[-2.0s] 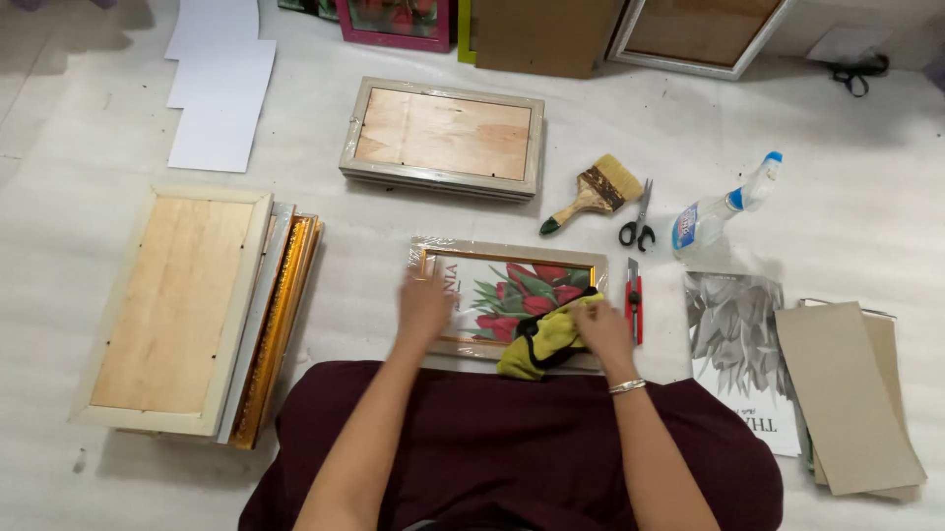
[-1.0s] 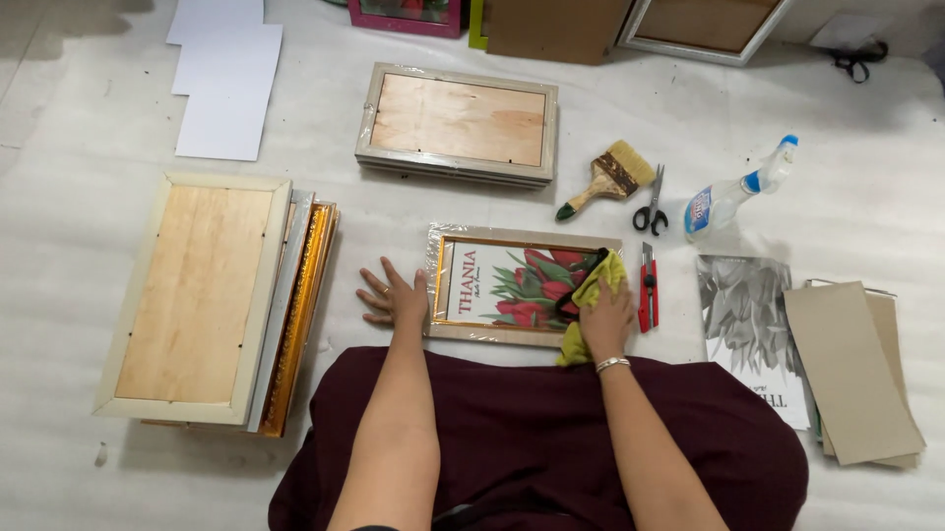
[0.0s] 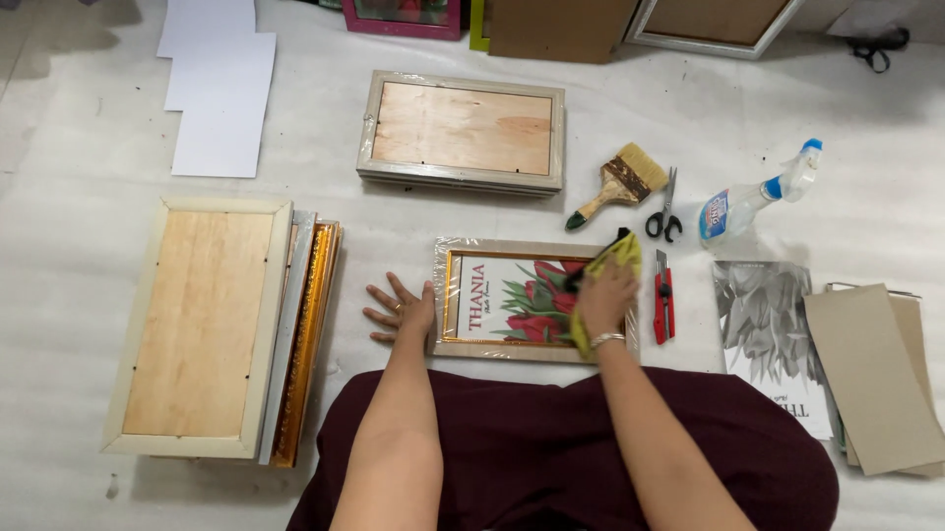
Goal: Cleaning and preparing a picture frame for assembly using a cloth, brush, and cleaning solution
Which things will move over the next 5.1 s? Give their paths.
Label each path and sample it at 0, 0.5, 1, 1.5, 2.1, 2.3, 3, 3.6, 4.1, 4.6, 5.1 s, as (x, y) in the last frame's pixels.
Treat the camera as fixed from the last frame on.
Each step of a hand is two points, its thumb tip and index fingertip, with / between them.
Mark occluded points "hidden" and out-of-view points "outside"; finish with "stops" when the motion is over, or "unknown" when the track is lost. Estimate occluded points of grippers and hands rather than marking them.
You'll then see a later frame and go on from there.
yellow cloth with black trim: (602, 280) (481, 256) (577, 282) (532, 292) (462, 300) (471, 324) (488, 346) (590, 312) (496, 311) (552, 289) (469, 276)
right hand: (587, 273)/(611, 253) (474, 278)/(466, 251) (559, 284)/(575, 267) (536, 302)/(540, 289) (452, 322)/(458, 292) (485, 336)/(471, 315) (455, 350)/(442, 346) (582, 323)/(579, 308) (485, 318)/(480, 313) (536, 294)/(543, 282) (455, 278)/(449, 264)

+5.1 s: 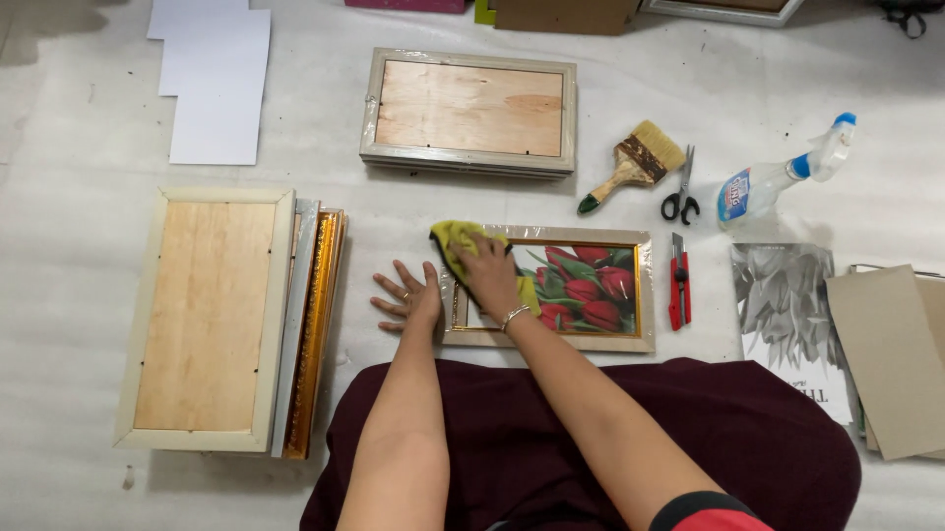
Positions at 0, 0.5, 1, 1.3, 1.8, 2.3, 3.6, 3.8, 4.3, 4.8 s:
yellow cloth with black trim: (475, 258) (629, 256) (470, 262) (472, 254) (497, 262) (522, 323) (630, 275) (630, 311) (633, 244) (603, 265)
left hand: (427, 262)/(395, 265) (431, 261)/(396, 265) (430, 262)/(400, 266) (429, 260)/(399, 264) (434, 259)/(398, 263) (453, 271)/(396, 264) (445, 265)/(396, 263) stops
right hand: (462, 261)/(455, 246) (632, 251)/(639, 230) (455, 273)/(444, 254) (460, 262)/(454, 247) (500, 273)/(494, 268) (530, 342)/(507, 333) (615, 286)/(611, 262) (624, 335)/(612, 309) (622, 238)/(624, 217) (604, 285)/(602, 270)

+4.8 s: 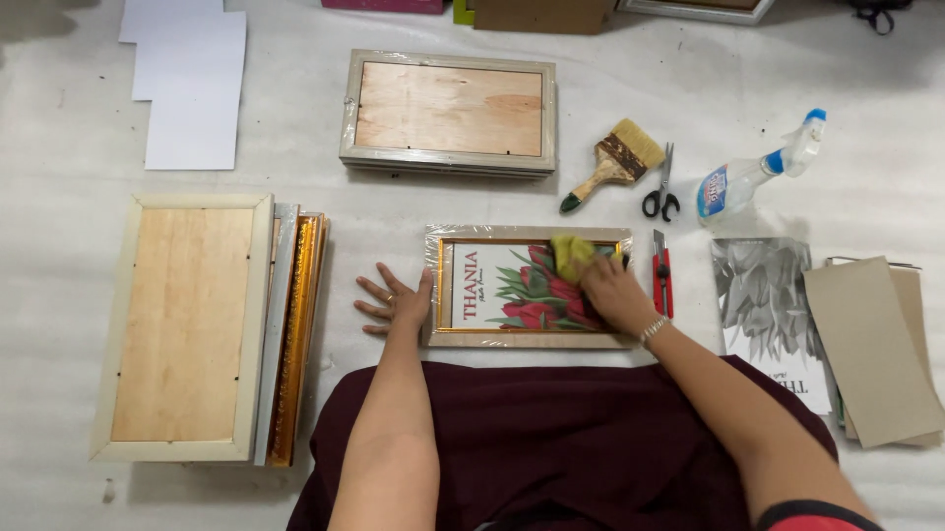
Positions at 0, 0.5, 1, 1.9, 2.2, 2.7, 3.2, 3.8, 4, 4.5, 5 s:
yellow cloth with black trim: (582, 264) (495, 323) (510, 247) (440, 297) (437, 286) (537, 253) (492, 296) (676, 294) (714, 289) (720, 312) (720, 312)
left hand: (426, 267)/(377, 266) (424, 268)/(377, 266) (423, 267)/(377, 265) (409, 264)/(377, 266) (407, 260)/(378, 264) (420, 263)/(376, 263) (421, 268)/(374, 263) (423, 294)/(390, 273) (444, 300)/(416, 283) (451, 302)/(423, 274) (436, 286)/(424, 267)
right hand: (584, 284)/(581, 270) (495, 347)/(476, 329) (508, 247)/(505, 226) (441, 318)/(431, 298) (440, 297)/(429, 283) (546, 248)/(544, 226) (480, 308)/(484, 296) (661, 271)/(661, 246) (693, 272)/(699, 251) (618, 280)/(640, 259) (640, 277)/(647, 268)

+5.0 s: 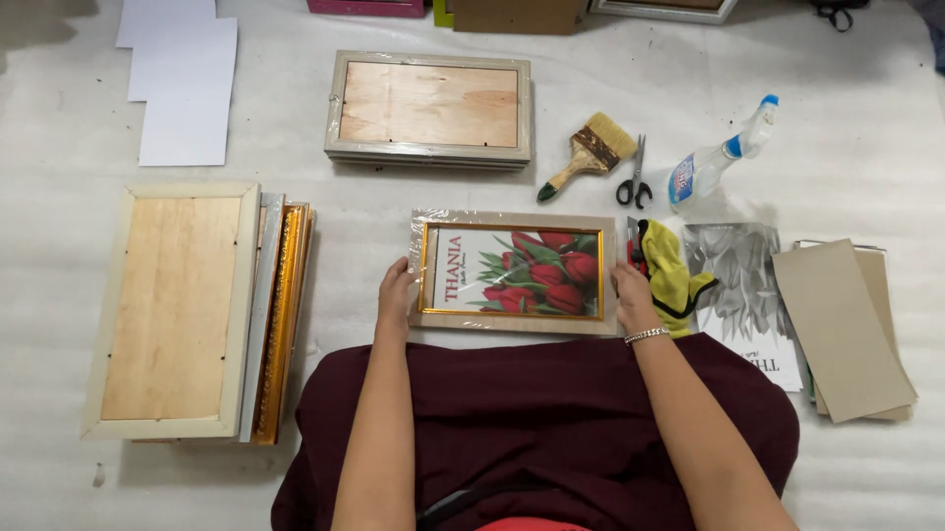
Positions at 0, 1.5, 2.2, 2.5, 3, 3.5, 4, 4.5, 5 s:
beige picture frame with tulip print: (512, 271) (514, 263) (511, 287) (511, 287) (511, 289) (510, 288) (508, 288) (510, 290) (516, 291)
wide wooden paintbrush: (591, 153) (591, 153) (591, 153) (591, 153) (591, 153) (591, 153) (591, 153) (591, 153) (591, 173)
red utility knife: (635, 254) (635, 254) (635, 254) (635, 254) (635, 254) (631, 272) (629, 276) (619, 285) (621, 277)
left hand: (413, 274)/(402, 257) (423, 284)/(408, 265) (456, 358)/(433, 325) (441, 349)/(419, 316) (450, 348)/(413, 294) (446, 352)/(411, 291) stops
right hand: (612, 266)/(621, 257) (609, 281)/(621, 260) (598, 323)/(606, 294) (598, 323)/(601, 299) (604, 318)/(606, 286) (625, 299)/(636, 277) (623, 288)/(638, 285) (606, 253)/(620, 232) (536, 217)/(555, 211)

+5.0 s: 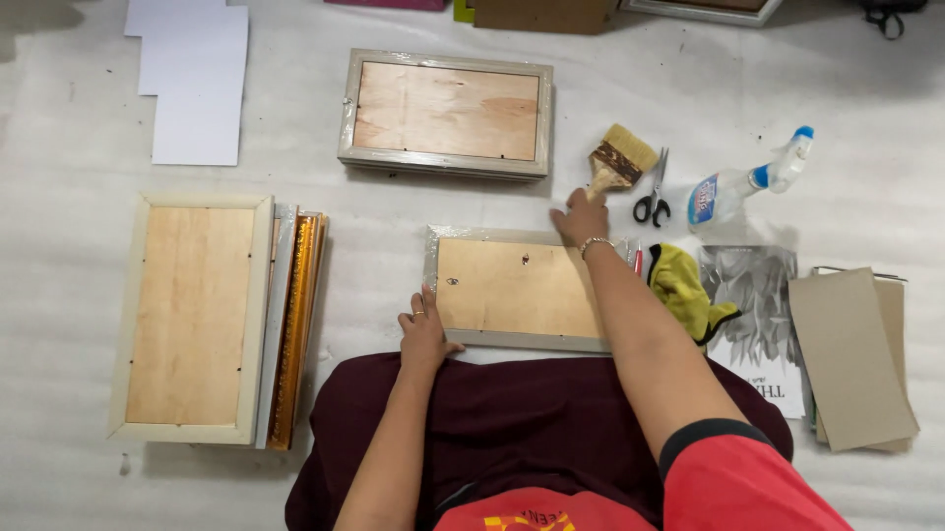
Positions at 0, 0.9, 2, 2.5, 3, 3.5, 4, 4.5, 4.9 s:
wide wooden paintbrush: (610, 170) (630, 306) (636, 280) (628, 333) (485, 327) (459, 294) (462, 249) (441, 240) (524, 250)
left hand: (462, 351)/(424, 287) (461, 352)/(423, 290) (464, 353)/(426, 290) (464, 353)/(424, 288) (449, 319)/(404, 285) (394, 282)/(424, 295) (395, 279)/(419, 292) (403, 280)/(413, 288) (401, 280)/(409, 288)
right hand: (551, 213)/(570, 207) (610, 295)/(619, 285) (629, 259)/(634, 268) (620, 341)/(619, 320) (477, 330)/(475, 308) (445, 286)/(445, 273) (446, 242)/(444, 228) (434, 248)/(429, 234) (519, 260)/(516, 243)

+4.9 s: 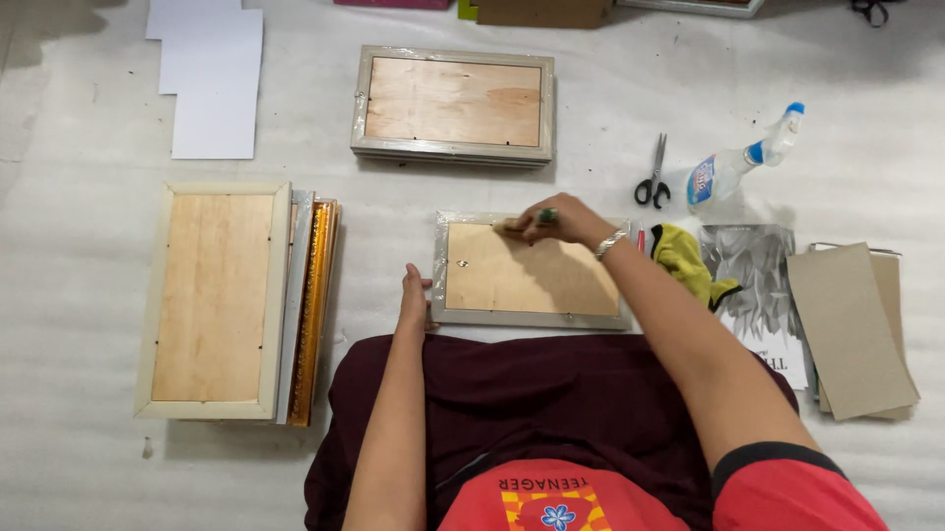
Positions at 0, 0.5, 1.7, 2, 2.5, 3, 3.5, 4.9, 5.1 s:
wide wooden paintbrush: (526, 226) (633, 231) (568, 223) (518, 280) (485, 303) (474, 270) (477, 204) (535, 270) (643, 279)
right hand: (521, 239)/(518, 224) (624, 245)/(619, 230) (562, 226)/(557, 215) (514, 278)/(505, 269) (477, 314)/(470, 305) (471, 272)/(463, 266) (458, 202)/(460, 192) (531, 276)/(529, 256) (629, 271)/(661, 267)

